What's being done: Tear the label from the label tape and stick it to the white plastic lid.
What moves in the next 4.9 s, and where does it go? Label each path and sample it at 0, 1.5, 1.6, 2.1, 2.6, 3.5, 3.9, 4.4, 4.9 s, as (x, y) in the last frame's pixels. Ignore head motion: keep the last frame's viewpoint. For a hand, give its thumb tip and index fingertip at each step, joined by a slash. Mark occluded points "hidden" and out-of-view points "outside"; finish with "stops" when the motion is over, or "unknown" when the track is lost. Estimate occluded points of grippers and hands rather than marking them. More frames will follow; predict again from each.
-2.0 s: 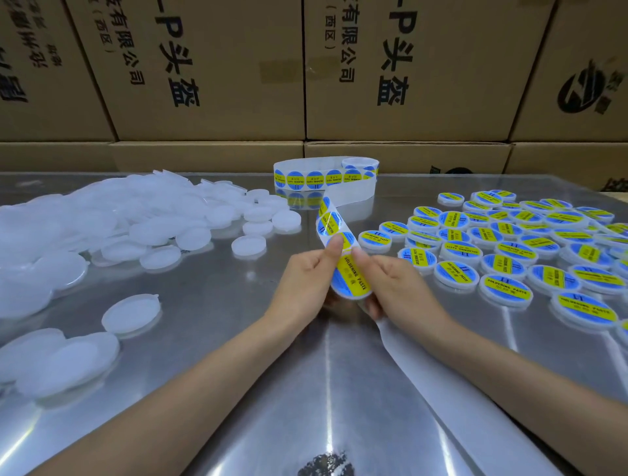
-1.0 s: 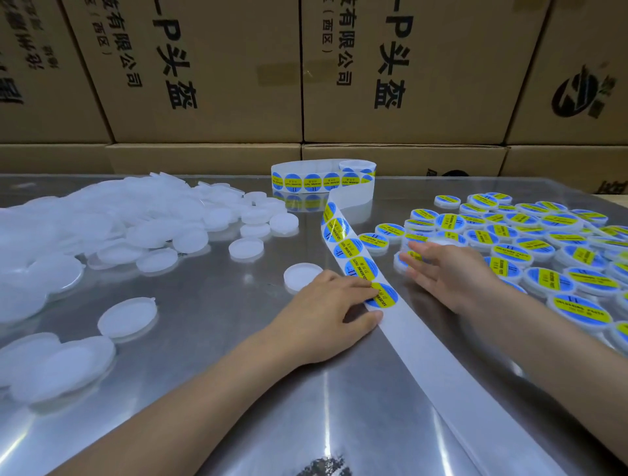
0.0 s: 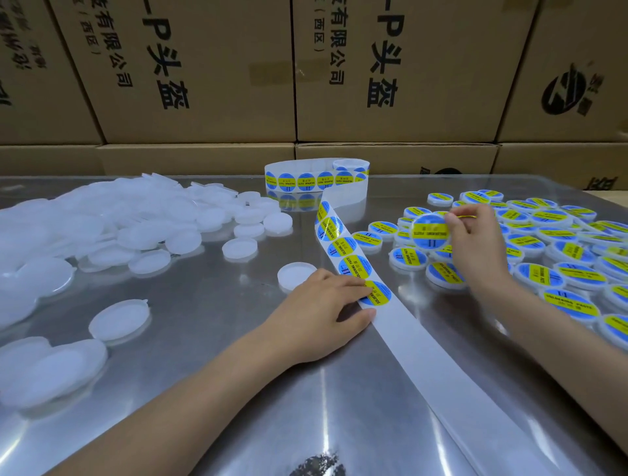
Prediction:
label tape with blue-yellow stickers: (345, 251) (328, 253) (329, 253) (336, 255) (335, 254) (325, 231) stops
white plastic lid with label: (430, 232) (469, 243) stops
white plastic lid: (296, 276) (296, 276) (296, 276) (296, 276) (296, 276) (311, 257) (343, 257) (345, 259) (349, 261)
round blue-yellow label: (375, 293) (348, 285) (349, 287) (350, 283) (390, 283) (350, 252) (349, 256) stops
left hand: (375, 307)/(380, 283) (358, 290)/(343, 266) (360, 293)/(343, 264) (358, 292)/(337, 287) (376, 317)/(354, 283) (305, 245)/(307, 256) (324, 239)/(341, 249) (329, 239)/(346, 250) (341, 241)/(352, 251)
right hand: (449, 211)/(449, 213) (347, 283)/(338, 252) (347, 282)/(341, 250) (346, 277)/(343, 260) (369, 232)/(360, 261) (360, 246)/(356, 246) stops

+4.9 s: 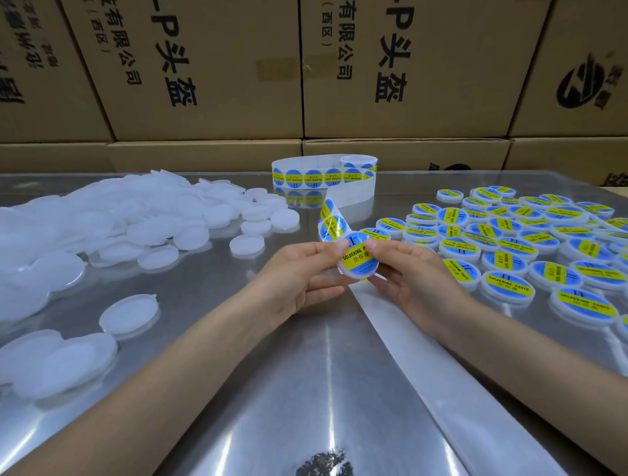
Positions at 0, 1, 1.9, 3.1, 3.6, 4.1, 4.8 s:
label tape with blue-yellow stickers: (333, 226) (333, 226) (333, 226) (345, 252) (343, 253) (343, 252) (337, 251)
white plastic lid: (357, 256) (370, 259) (355, 276) (405, 255) (402, 260) (411, 257) (425, 252)
white plastic lid: (247, 244) (247, 244) (247, 244) (247, 244) (247, 244) (247, 244) (280, 251)
round blue-yellow label: (358, 255) (371, 259) (355, 276) (405, 254) (402, 259) (411, 256) (425, 251)
left hand: (348, 237)/(360, 247) (356, 240)/(370, 249) (346, 231)/(355, 275) (374, 298)/(376, 280) (373, 298)/(376, 280) (372, 298)/(374, 280) (293, 257)/(274, 257)
right hand: (365, 243)/(359, 244) (356, 235)/(363, 278) (353, 239)/(355, 288) (407, 263)/(395, 250) (405, 259)/(403, 252) (400, 261)/(381, 242) (371, 277)/(351, 266)

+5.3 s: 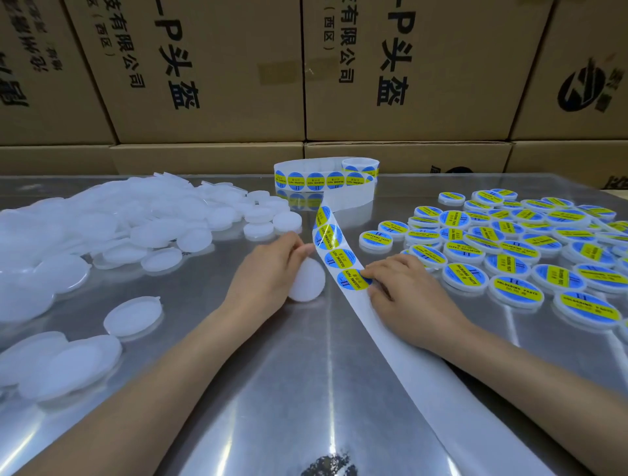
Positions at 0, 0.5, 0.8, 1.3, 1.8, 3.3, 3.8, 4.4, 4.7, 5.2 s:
label tape with blue-yellow stickers: (339, 255) (332, 252) (341, 251) (344, 252) (340, 238) (343, 232) stops
white plastic lid: (305, 280) hidden hidden hidden hidden (356, 264) (361, 264) (361, 263) (361, 265) (357, 258)
round blue-yellow label: (353, 280) (351, 292) (353, 285) (361, 290) (355, 249) (361, 258) (362, 261) (363, 262) (363, 264) (360, 257)
left hand: (308, 241)/(298, 259) (359, 300)/(341, 257) (360, 298)/(351, 276) (373, 301)/(368, 288) (368, 315)/(363, 271) (362, 284)/(351, 226) (373, 283)/(356, 223) (372, 282)/(353, 224) (379, 284)/(355, 221) (375, 278)/(352, 215)
right hand: (370, 278)/(356, 263) (352, 290)/(353, 278) (351, 288)/(346, 263) (352, 261)/(354, 279) (379, 232)/(362, 236) (368, 245)/(359, 247) (370, 248)/(355, 248) (370, 247)/(356, 247) (366, 249)/(368, 254) (355, 256)/(360, 245)

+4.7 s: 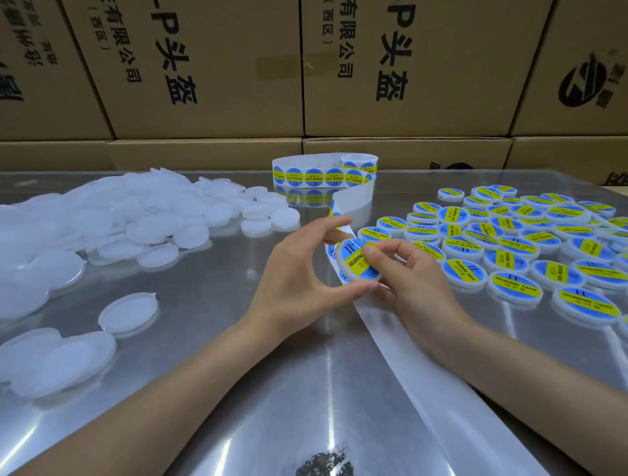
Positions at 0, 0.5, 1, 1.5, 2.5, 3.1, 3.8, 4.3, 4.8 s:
label tape with blue-yellow stickers: (339, 231) (339, 231) (339, 231) (339, 231) (343, 248) (343, 250) (340, 250) (343, 253) (327, 254)
white plastic lid: (358, 260) (354, 253) (366, 262) (372, 253) hidden (442, 252) stops
white plastic lid: (128, 313) (128, 313) (128, 313) (128, 313) (128, 313) (128, 313) (302, 260) (312, 263) (291, 258)
round blue-yellow label: (359, 259) (356, 252) (367, 262) (372, 251) hidden (442, 251) stops
round blue-yellow label: (356, 278) (356, 278) (356, 278) (356, 278) (356, 278) (356, 278) (356, 278) (356, 278) (341, 293)
left hand: (377, 280)/(352, 216) (372, 274)/(350, 210) (383, 282)/(370, 224) (368, 274)/(382, 257) (375, 301)/(381, 295) (308, 277)/(262, 256) (304, 265)/(287, 244) (321, 271)/(316, 268) (284, 221)/(283, 237)
right hand: (364, 244)/(366, 249) (353, 252)/(357, 241) (365, 232)/(378, 289) (379, 230)/(382, 271) (428, 242)/(421, 236) (352, 283)/(357, 292) (355, 283)/(346, 282) (368, 281)/(350, 266) (348, 293)/(333, 249)

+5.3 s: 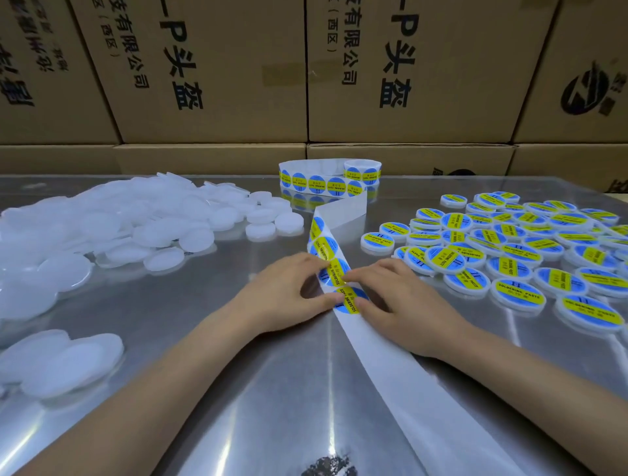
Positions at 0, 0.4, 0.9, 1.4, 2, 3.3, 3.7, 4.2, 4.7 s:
label tape with blue-yellow stickers: (329, 255) (333, 252) (340, 255) (341, 248) (339, 253) stops
white plastic lid: (279, 272) (265, 279) (265, 279) (265, 279) (293, 270) (359, 272) (358, 270) (363, 264) (379, 272)
round blue-yellow label: (349, 299) (350, 301) (354, 293) (359, 249) (357, 268) (360, 270) (359, 269) (363, 263) (379, 272)
left hand: (341, 292)/(334, 262) (351, 303)/(348, 269) (352, 300)/(353, 280) (361, 307)/(359, 277) (313, 281)/(291, 261) (378, 293)/(353, 211) (382, 291)/(347, 210) (383, 287)/(357, 208) (390, 291)/(387, 237)
right hand: (351, 294)/(338, 271) (346, 300)/(335, 265) (350, 292)/(347, 273) (372, 239)/(362, 245) (365, 255)/(360, 266) (364, 258)/(350, 264) (360, 256)/(366, 260) (360, 248)/(363, 274) (386, 237)/(391, 285)

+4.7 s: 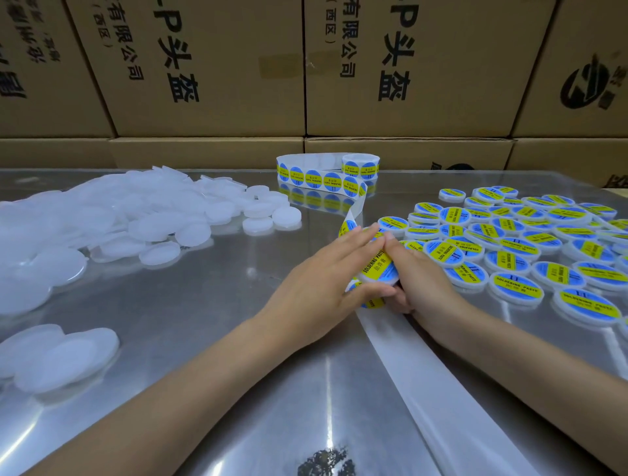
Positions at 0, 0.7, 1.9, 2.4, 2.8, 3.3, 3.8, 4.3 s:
label tape with blue-yellow stickers: (349, 230) (349, 230) (342, 250) stops
white plastic lid: (377, 265) (378, 235) (424, 240) stops
white plastic lid: (193, 234) (193, 234) (193, 234) (197, 235) (288, 251) (304, 259) (308, 232) (307, 257)
white plastic lid: (160, 253) (160, 253) (160, 253) (160, 252) (263, 257) (278, 265) (298, 274) (284, 293)
round blue-yellow label: (377, 265) (378, 234) (424, 239) stops
round blue-yellow label: (370, 297) (370, 297) (370, 297) (370, 297) (370, 297) (363, 295) (364, 288) (366, 280)
left hand: (389, 285)/(385, 230) (358, 268)/(381, 244) (302, 254)/(295, 234) (230, 245)/(210, 234) (278, 255)/(285, 253) (282, 258)/(292, 262) (297, 251)/(308, 250) (289, 260)/(296, 270)
right hand: (384, 231)/(389, 279) (387, 227)/(376, 250) (356, 292)/(355, 289) (355, 289)/(350, 285) (359, 289)/(351, 277) (354, 298)/(347, 258) (352, 291)/(345, 258) (355, 290)/(354, 265)

